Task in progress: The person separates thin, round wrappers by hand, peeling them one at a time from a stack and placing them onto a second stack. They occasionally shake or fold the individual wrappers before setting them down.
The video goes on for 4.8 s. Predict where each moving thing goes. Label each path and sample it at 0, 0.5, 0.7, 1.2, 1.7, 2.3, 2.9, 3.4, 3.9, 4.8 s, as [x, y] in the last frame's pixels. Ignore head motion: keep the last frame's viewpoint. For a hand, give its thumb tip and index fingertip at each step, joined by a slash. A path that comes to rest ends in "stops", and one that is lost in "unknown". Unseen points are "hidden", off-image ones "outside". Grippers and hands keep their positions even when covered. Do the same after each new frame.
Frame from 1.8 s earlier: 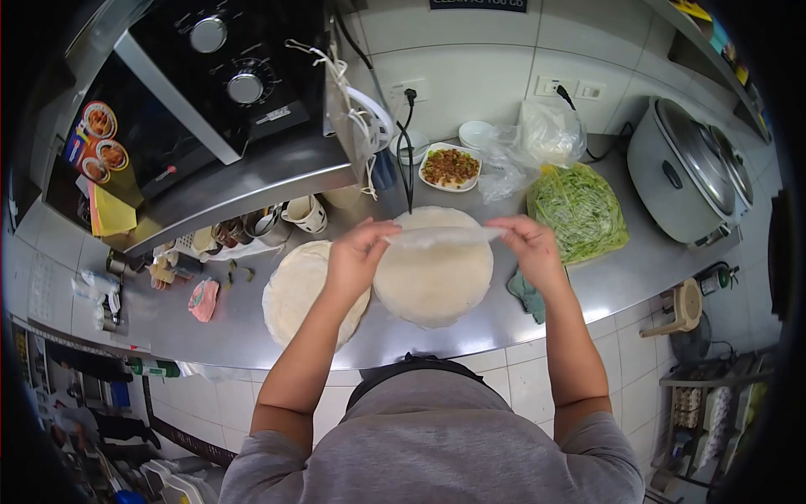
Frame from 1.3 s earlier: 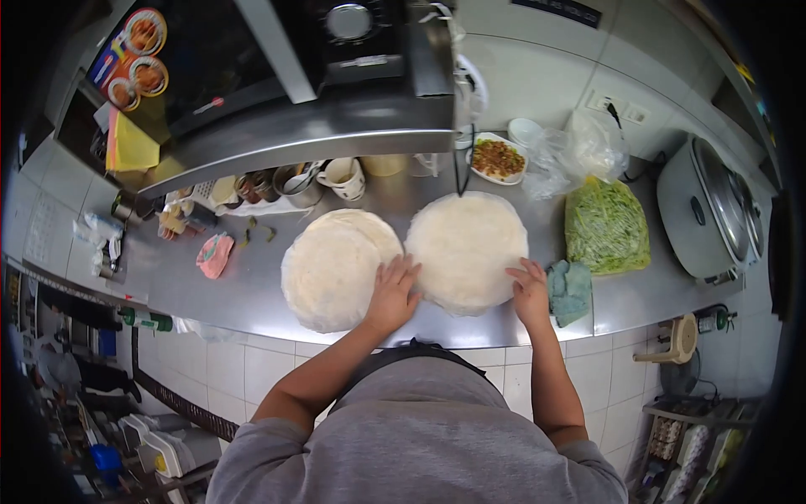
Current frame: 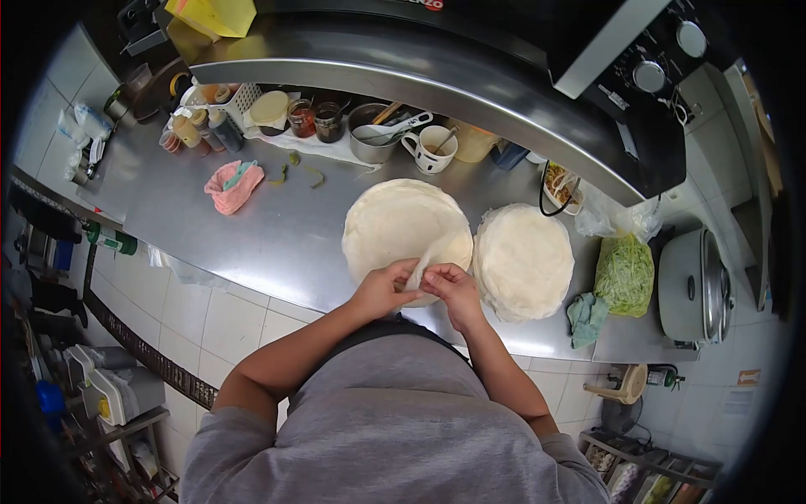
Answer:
thin round wrappers stuck together: [426, 256] [432, 261] [436, 257] [455, 264] [416, 231] [414, 246] [467, 244] [434, 245] [432, 253] [428, 259]
left hand: [416, 286]/[418, 265] [416, 289]/[419, 281] [413, 278]/[417, 280] [417, 282]/[451, 271] [368, 252]/[373, 248] [381, 285]/[372, 265] [421, 281]/[424, 275] [393, 271]/[392, 273] [391, 273]/[385, 266] [386, 281]/[385, 278]
right hand: [430, 272]/[428, 269] [428, 285]/[427, 279] [422, 295]/[427, 283] [479, 268]/[503, 242] [476, 259]/[470, 254] [473, 256]/[468, 259] [454, 218]/[448, 216] [399, 288]/[407, 272] [401, 281]/[401, 279] [394, 283]/[399, 269]

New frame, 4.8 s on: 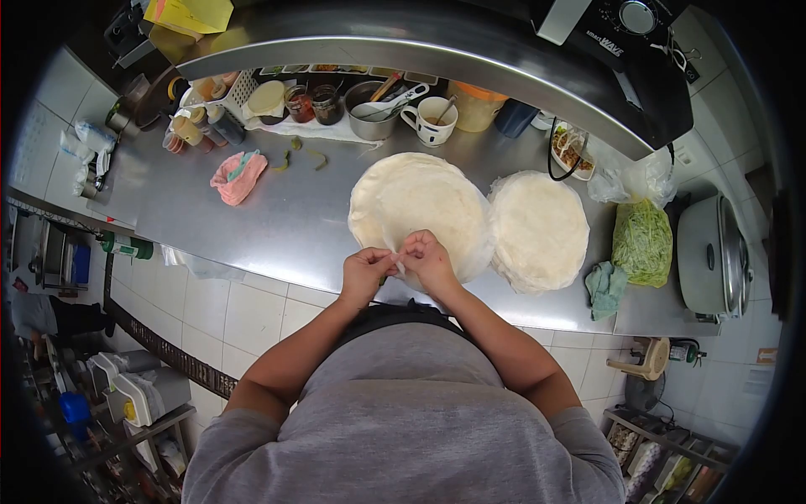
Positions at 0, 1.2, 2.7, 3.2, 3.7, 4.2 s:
thin round white wrapper: hidden hidden [483, 222] [556, 228] [557, 258] [582, 249]
thin round wrappers stuck together: [435, 231] [425, 236] [529, 263] [636, 288] [674, 359] [662, 364]
left hand: [394, 256]/[393, 253] [418, 236]/[408, 212] [449, 206]/[449, 206] [539, 204]/[540, 202] [576, 208]/[569, 220] [577, 204]/[567, 203]
right hand: [402, 257]/[406, 242] [424, 236]/[433, 221] [551, 232]/[549, 223] [664, 298]/[660, 278] [693, 359]/[692, 344] [686, 370]/[684, 358]

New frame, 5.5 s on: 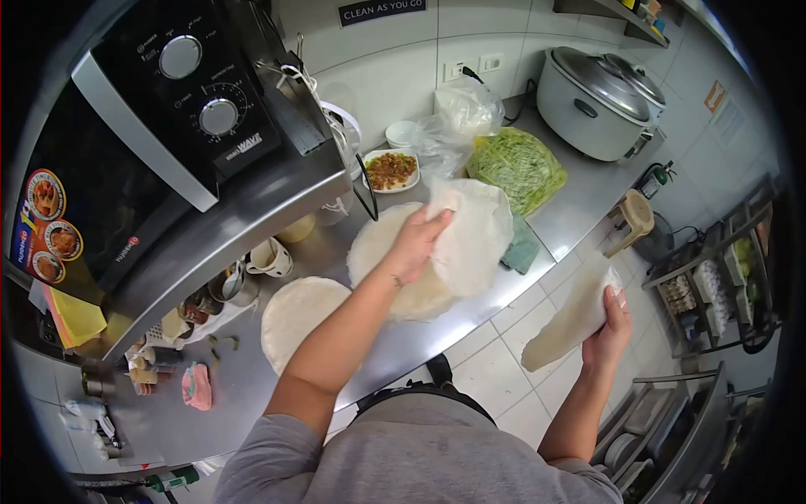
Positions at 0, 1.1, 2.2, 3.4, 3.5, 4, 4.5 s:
thin round white wrapper: [470, 236] [407, 264] stops
thin round wrappers stuck together: [572, 315] [514, 294] [299, 348] [317, 344] [316, 344] [301, 367] [294, 371]
left hand: [450, 212]/[458, 205] [422, 284]/[404, 254] [294, 361]/[300, 361] [307, 381]/[314, 379] [308, 381]/[313, 378] [303, 379]/[298, 367] [314, 382]/[300, 369]
right hand: [612, 289]/[603, 274] [532, 254]/[523, 247] [307, 364]/[307, 361] [320, 387]/[320, 375] [319, 385]/[321, 376] [299, 372]/[303, 373] [299, 367]/[301, 369]

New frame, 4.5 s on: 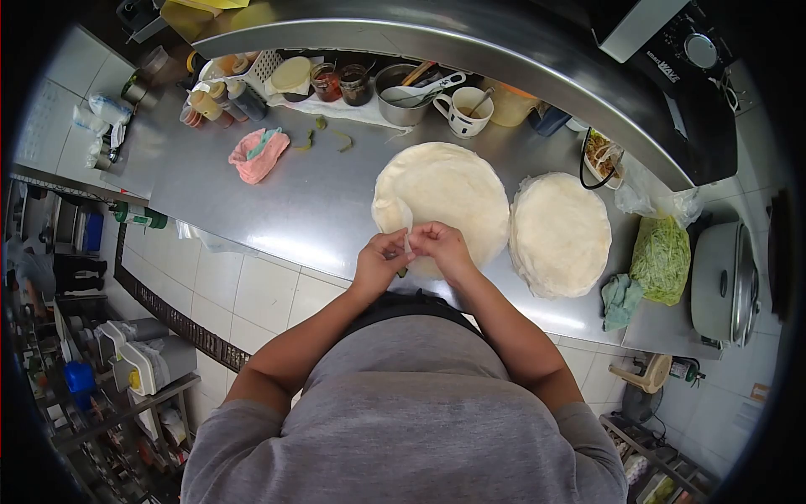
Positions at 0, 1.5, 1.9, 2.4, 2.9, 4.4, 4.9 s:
thin round wrappers stuck together: [403, 229] [432, 221] [435, 239] [439, 241] [454, 224] [472, 219] [431, 214]
left hand: [412, 256]/[408, 232] [398, 239]/[399, 238] [414, 233]/[418, 207] [416, 212]/[427, 201] [436, 221]/[440, 188] [461, 217]/[454, 174] [394, 216]/[356, 176]
right hand: [416, 232]/[413, 234] [450, 215]/[449, 211] [438, 218]/[438, 206] [448, 218]/[455, 204] [446, 227]/[444, 208] [495, 212]/[488, 199] [519, 207]/[525, 196]

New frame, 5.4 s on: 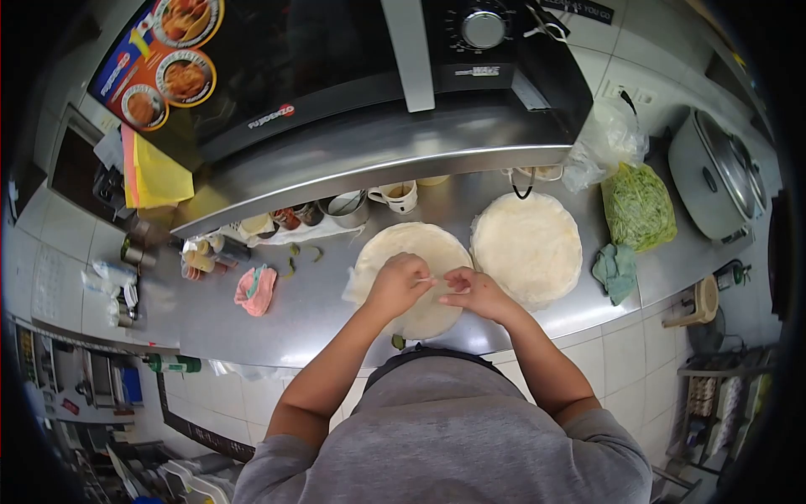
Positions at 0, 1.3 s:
left hand: [434, 286]/[423, 280] [403, 296]/[387, 271]
right hand: [444, 297]/[452, 288] [431, 282]/[429, 279]

